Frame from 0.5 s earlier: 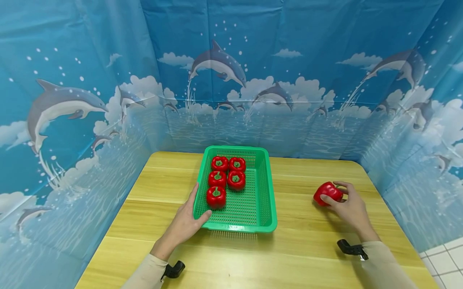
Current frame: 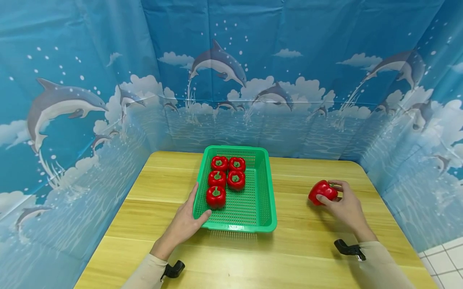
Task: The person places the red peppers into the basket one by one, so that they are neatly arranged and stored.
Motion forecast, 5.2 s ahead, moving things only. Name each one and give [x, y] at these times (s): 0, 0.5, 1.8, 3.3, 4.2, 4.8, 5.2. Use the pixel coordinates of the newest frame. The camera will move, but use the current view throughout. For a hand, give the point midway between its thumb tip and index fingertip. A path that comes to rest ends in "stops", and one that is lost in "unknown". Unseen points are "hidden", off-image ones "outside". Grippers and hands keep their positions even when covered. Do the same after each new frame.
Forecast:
red bell pepper: [323, 193] [313, 193] [289, 186] [256, 181] [242, 184] [237, 190] [236, 193]
right hand: [331, 189] [320, 190] [296, 184] [260, 178] [245, 182] [241, 191] [240, 194]

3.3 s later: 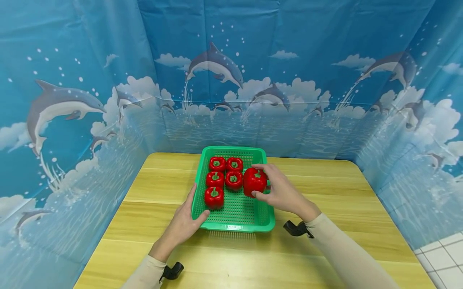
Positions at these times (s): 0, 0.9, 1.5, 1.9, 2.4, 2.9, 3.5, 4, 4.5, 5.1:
red bell pepper: [255, 182] [241, 185] [236, 192] [235, 194] stops
right hand: [259, 179] [244, 183] [239, 192] [239, 195] [239, 195] [240, 194] [240, 195] [242, 195] [244, 195] [249, 193]

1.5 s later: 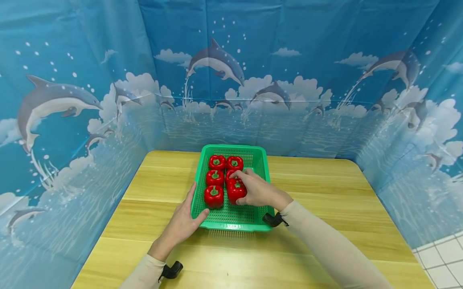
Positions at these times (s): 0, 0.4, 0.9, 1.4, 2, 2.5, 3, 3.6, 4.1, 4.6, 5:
right hand: [240, 191] [239, 193] [240, 193] [240, 193] [241, 194] [242, 194] [244, 194] [249, 192] [254, 190] [261, 190] [271, 190]

